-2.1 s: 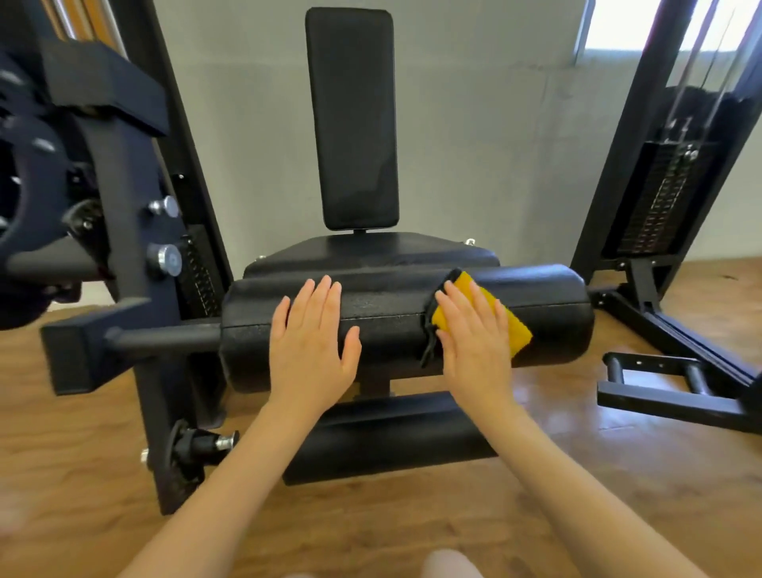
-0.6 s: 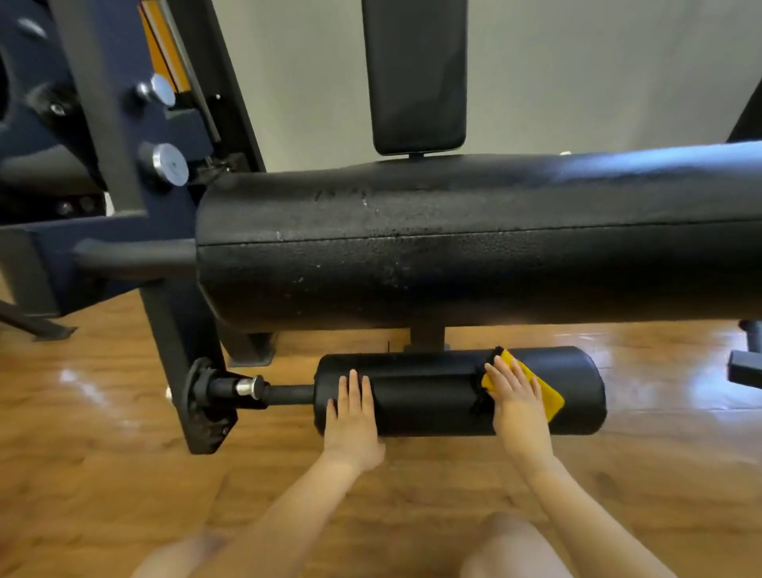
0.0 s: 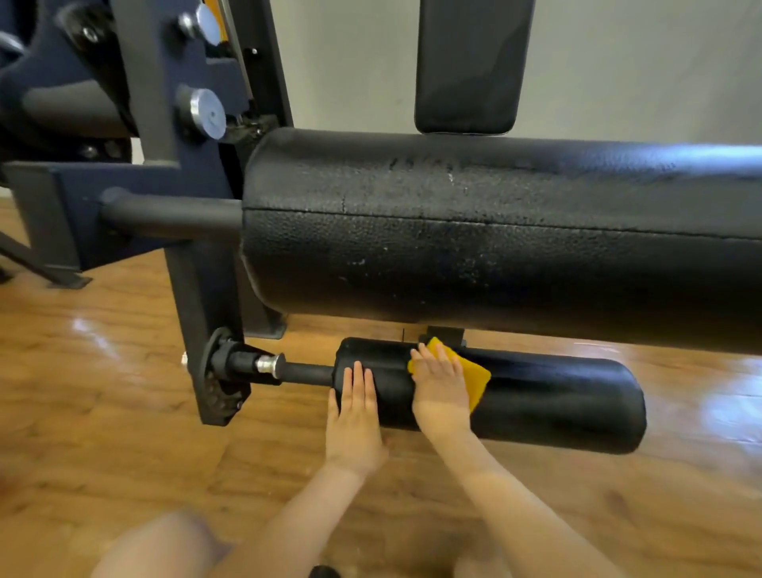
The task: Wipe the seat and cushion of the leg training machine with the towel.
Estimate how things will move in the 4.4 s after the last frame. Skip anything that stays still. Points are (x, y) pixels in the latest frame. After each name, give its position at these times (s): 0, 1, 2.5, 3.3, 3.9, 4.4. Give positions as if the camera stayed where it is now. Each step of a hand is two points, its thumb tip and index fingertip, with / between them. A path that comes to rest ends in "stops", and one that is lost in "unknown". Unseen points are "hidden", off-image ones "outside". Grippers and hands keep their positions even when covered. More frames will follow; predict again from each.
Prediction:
yellow towel with dark edging: (450, 374) (380, 350) (611, 407) (383, 236) (420, 218) outside
left hand: (389, 423)/(362, 361) (372, 431)/(343, 373) (404, 416)/(375, 358) (344, 331)/(263, 239) (343, 325)/(264, 235) (469, 171)/(408, 120)
right hand: (417, 372)/(415, 334) (351, 356)/(343, 332) (588, 412)/(574, 373) (330, 286)/(295, 219) (359, 274)/(330, 194) (699, 172)/(679, 146)

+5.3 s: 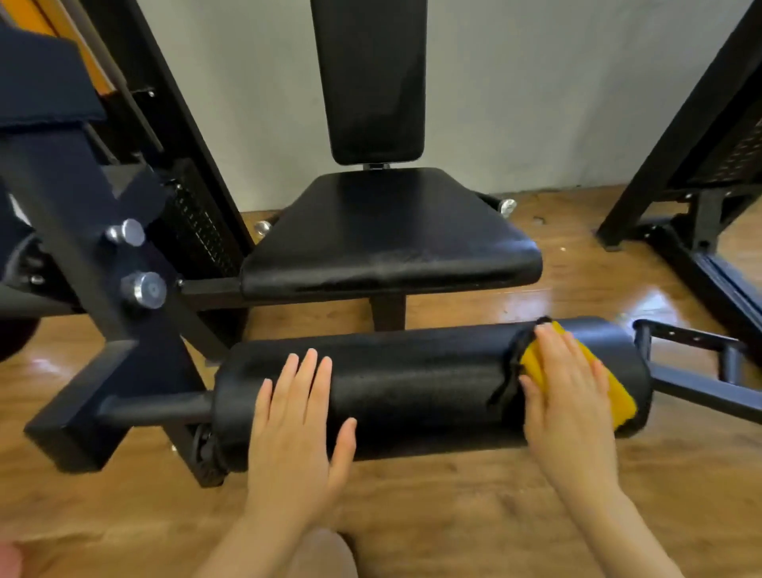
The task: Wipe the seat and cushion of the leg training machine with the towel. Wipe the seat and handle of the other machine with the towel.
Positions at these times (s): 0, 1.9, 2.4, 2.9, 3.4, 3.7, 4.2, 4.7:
yellow towel with dark edging: (571, 375) (504, 281) (456, 288) (406, 297) (508, 247) (640, 267) outside outside
left hand: (347, 417)/(325, 364) (411, 265)/(435, 237) (410, 263)/(437, 236) (411, 264)/(437, 235) (448, 233)/(447, 233) (480, 218)/(485, 224) (671, 359)/(674, 345) outside
right hand: (525, 378)/(535, 334) (517, 272)/(528, 290) (459, 281)/(473, 297) (410, 291)/(413, 298) (532, 222)/(516, 228) (639, 242)/(624, 234) outside outside

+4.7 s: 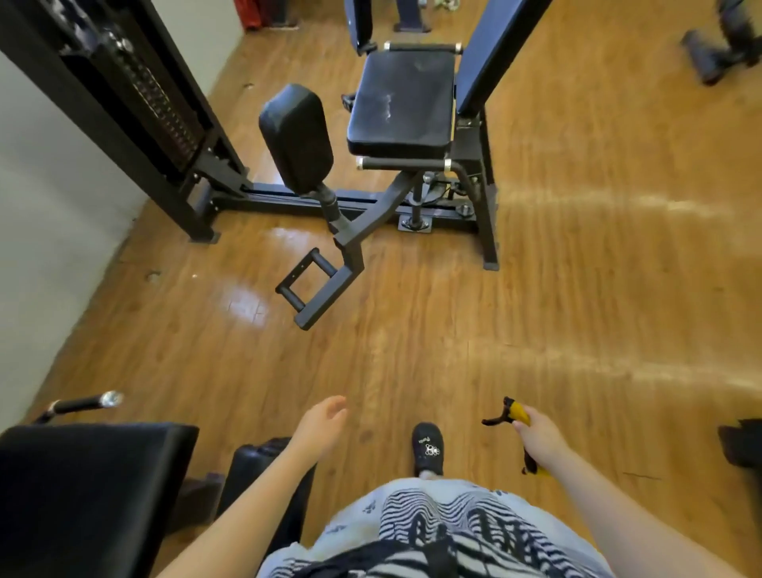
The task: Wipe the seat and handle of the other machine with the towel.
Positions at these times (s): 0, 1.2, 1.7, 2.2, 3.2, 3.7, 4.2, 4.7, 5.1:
yellow towel with dark edging: (522, 427) (458, 109) (438, 46) (442, 56) (437, 120) (435, 51) (437, 68) (428, 127) (424, 133)
left hand: (345, 409)/(344, 395) (371, 110)/(376, 113) (371, 84)/(359, 78) (372, 92)/(360, 84) (364, 106)/(355, 96) (368, 120)/(354, 114) (369, 117)/(354, 118) (368, 119)/(354, 110) (367, 120)/(354, 110)
right hand: (517, 421)/(514, 409) (454, 105)/(452, 101) (440, 48)/(438, 39) (439, 60)/(441, 49) (431, 125)/(427, 114) (431, 52)/(425, 45) (429, 72)/(425, 63) (421, 135)/(413, 122) (417, 137)/(407, 131)

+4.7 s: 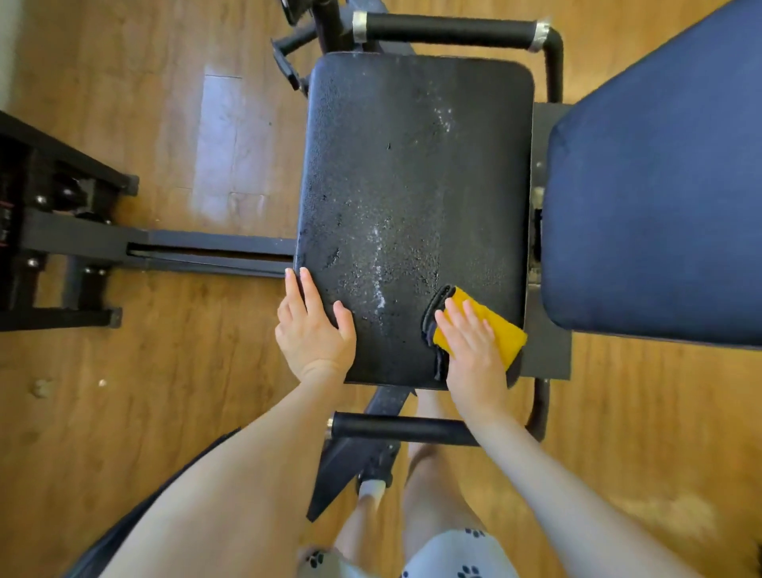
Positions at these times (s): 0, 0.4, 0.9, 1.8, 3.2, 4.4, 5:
yellow towel with dark edging: (474, 330) (466, 357) (476, 252) (457, 261) (429, 120) (411, 260) (393, 333)
left hand: (335, 301)/(301, 270) (334, 303)/(302, 270) (336, 306)/(303, 275) (336, 304)/(303, 274) (335, 307)/(306, 281) (321, 323)/(287, 298) (388, 405)/(335, 425)
right hand: (458, 347)/(438, 310) (451, 372)/(425, 336) (460, 253)/(445, 222) (438, 271)/(418, 244) (441, 132)/(414, 111) (434, 269)/(394, 249) (405, 366)/(365, 363)

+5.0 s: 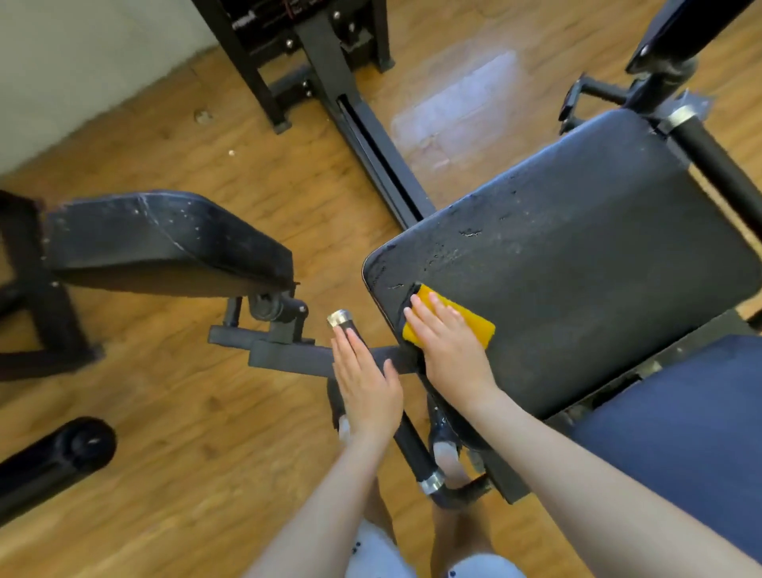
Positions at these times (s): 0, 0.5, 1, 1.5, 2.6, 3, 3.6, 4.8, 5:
yellow towel with dark edging: (446, 322) (423, 312) (434, 329) (439, 315) (455, 276) (654, 176) (476, 253) (570, 164) (458, 251)
right hand: (428, 350)/(406, 317) (416, 336)/(381, 315) (428, 350)/(396, 337) (427, 338)/(403, 315) (454, 290)/(414, 268) (656, 189)/(634, 151) (472, 264)/(443, 245) (552, 164)/(541, 142) (450, 263)/(420, 232)

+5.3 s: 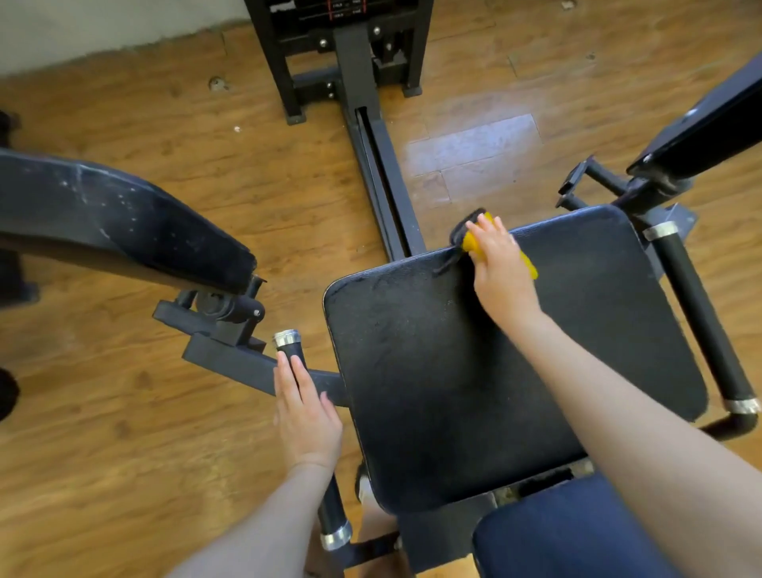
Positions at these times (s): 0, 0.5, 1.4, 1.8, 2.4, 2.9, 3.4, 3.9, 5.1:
yellow towel with dark edging: (493, 247) (374, 348) (432, 375) (412, 272) (416, 411) (402, 301) (472, 467) (442, 288) (505, 319)
left hand: (324, 399)/(295, 361) (326, 406)/(297, 365) (325, 400)/(296, 363) (325, 397)/(294, 360) (326, 394)/(295, 361) (314, 333)/(309, 280) (374, 307)/(379, 262) (384, 306)/(386, 263) (415, 280)/(421, 243)
right hand: (479, 256)/(468, 226) (366, 367)/(328, 335) (442, 396)/(396, 382) (385, 280)/(367, 253) (396, 429)/(376, 389) (385, 298)/(392, 259) (452, 472)/(474, 432) (420, 278)/(432, 243) (479, 324)/(494, 286)

